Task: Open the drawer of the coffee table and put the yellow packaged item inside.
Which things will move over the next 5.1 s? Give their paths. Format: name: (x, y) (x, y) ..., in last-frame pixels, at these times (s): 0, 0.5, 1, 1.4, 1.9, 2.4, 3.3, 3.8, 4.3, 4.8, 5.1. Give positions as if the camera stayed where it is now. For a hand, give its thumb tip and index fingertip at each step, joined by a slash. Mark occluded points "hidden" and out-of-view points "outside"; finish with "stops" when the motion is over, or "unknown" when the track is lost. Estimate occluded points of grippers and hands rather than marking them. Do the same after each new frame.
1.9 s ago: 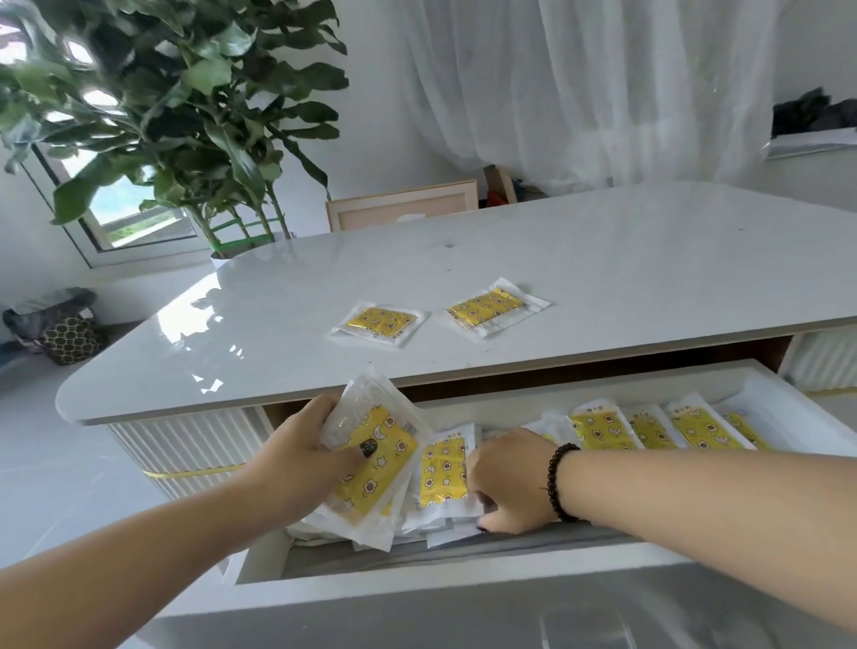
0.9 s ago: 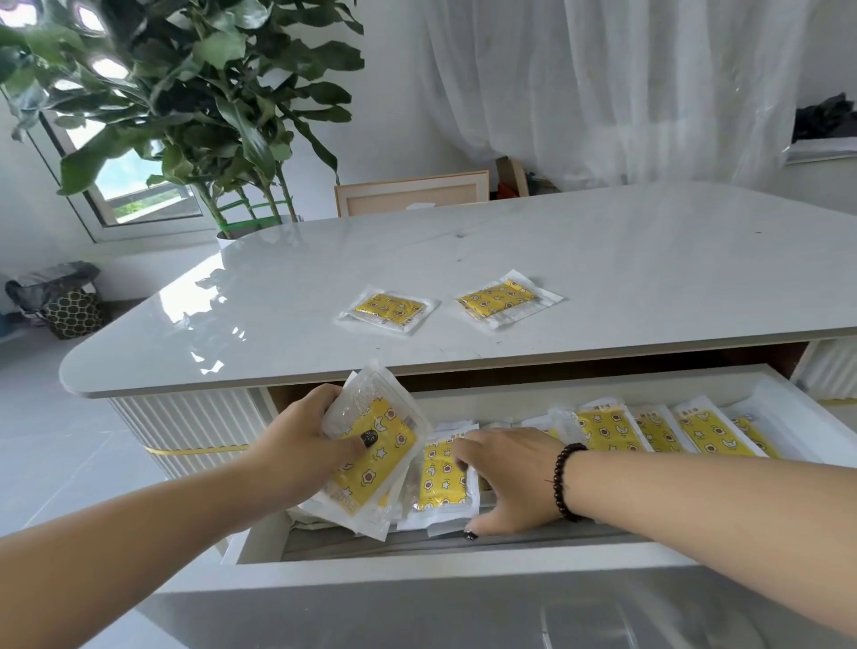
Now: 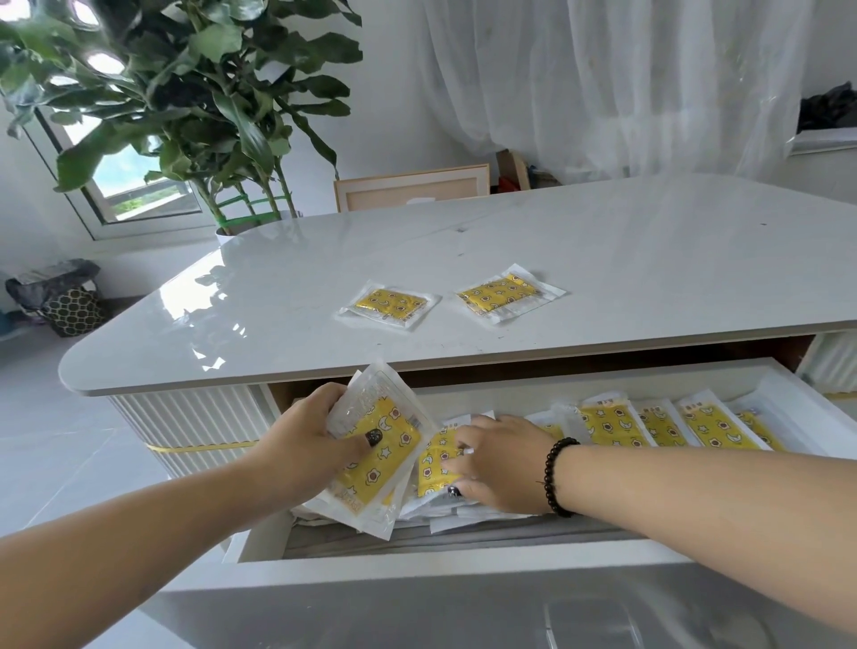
stack of yellow packets: (375, 448) (361, 396) (572, 373) (776, 429) (725, 427) (710, 443) (679, 402) stops
yellow packet in clear wrapper: (390, 305) (390, 305) (390, 305) (390, 305) (390, 305) (390, 305) (390, 305) (404, 301) (404, 268) (414, 243) (443, 277)
yellow packet in clear wrapper: (499, 294) (499, 294) (499, 294) (499, 294) (499, 294) (499, 294) (499, 294) (485, 294) (510, 293) (507, 248) (500, 285)
left hand: (372, 442)/(371, 410) (366, 382)/(371, 366) (482, 393)/(502, 388) (537, 444)/(556, 425) (546, 453)/(578, 444) (557, 458)/(583, 451) (369, 291)/(370, 280) (412, 312)/(368, 296) (405, 291)/(379, 265) (414, 268)/(403, 258) (450, 294)/(422, 264)
right hand: (452, 477)/(452, 460) (425, 354)/(417, 396) (564, 346)/(548, 335) (736, 407)/(755, 405) (713, 407)/(728, 393) (692, 424)/(680, 406) (527, 281)/(532, 278) (479, 292)/(522, 274) (500, 307)/(529, 289) (514, 255)/(526, 255) (482, 286)/(485, 265)

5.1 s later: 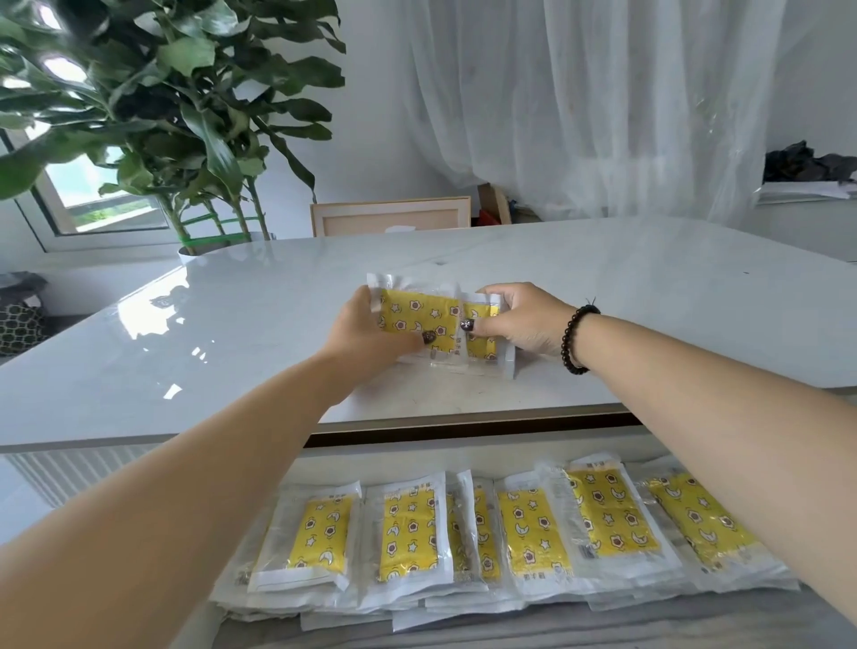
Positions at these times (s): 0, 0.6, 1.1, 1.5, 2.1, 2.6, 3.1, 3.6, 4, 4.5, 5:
yellow packet in clear wrapper: (418, 320) (452, 321) (467, 326) (476, 334) (487, 336) (491, 471) (505, 506) (508, 531) (499, 537) (498, 529) (497, 530)
yellow packet in clear wrapper: (482, 331) (477, 330) (486, 339) (486, 344) (498, 351) (506, 483) (518, 513) (519, 537) hidden hidden hidden
left hand: (426, 339)/(396, 303) (452, 334)/(430, 297) (455, 332)/(449, 276) (464, 336)/(446, 316) (484, 357)/(453, 338) (498, 503)/(465, 482) (481, 512)/(493, 544) (474, 541)/(462, 530) (510, 605)/(475, 464) (490, 635)/(459, 477) (455, 629)/(448, 474)
right hand: (462, 331)/(465, 306) (477, 317)/(450, 291) (502, 303)/(485, 288) (494, 337)/(478, 315) (511, 339)/(507, 295) (509, 455)/(509, 435) (505, 485)/(531, 458) (509, 507)/(530, 463) (500, 499)/(504, 486) (505, 586)/(479, 485) (493, 608)/(464, 491)

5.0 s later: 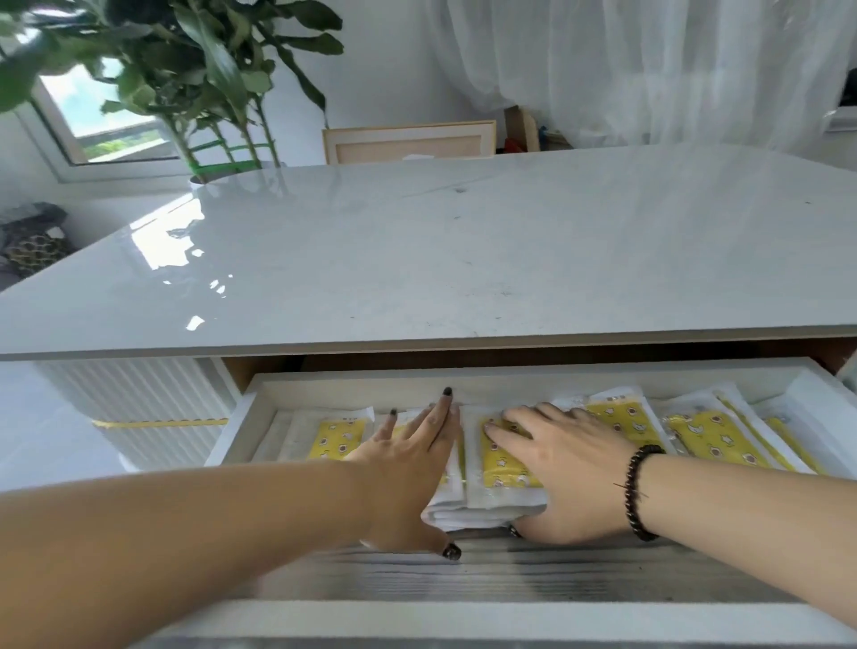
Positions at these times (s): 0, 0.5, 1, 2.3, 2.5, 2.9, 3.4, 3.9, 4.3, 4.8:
yellow packet in clear wrapper: (509, 455) (509, 432) (509, 432) (509, 432) (509, 432) (509, 432) (509, 432) (509, 432) (509, 432) hidden
white coffee table drawer: (542, 502) (542, 502) (542, 502) (542, 502) (542, 502) (542, 502) (542, 502) (543, 527) (539, 486) (523, 432)
left hand: (463, 540)/(462, 400) (304, 510)/(330, 419) (342, 534)/(369, 410) (623, 552)/(643, 411) (646, 532)/(689, 440) (646, 517)/(676, 424) (371, 522)/(402, 509) (347, 644)/(380, 582) (354, 469)/(378, 436) (371, 369)/(370, 330)
right hand: (501, 523)/(477, 417) (395, 521)/(377, 430) (406, 525)/(410, 434) (746, 529)/(671, 392) (776, 516)/(695, 403) (753, 502)/(686, 383) (621, 499)/(567, 465) (585, 619)/(571, 582) (569, 470)/(556, 432) (587, 370)/(605, 319)

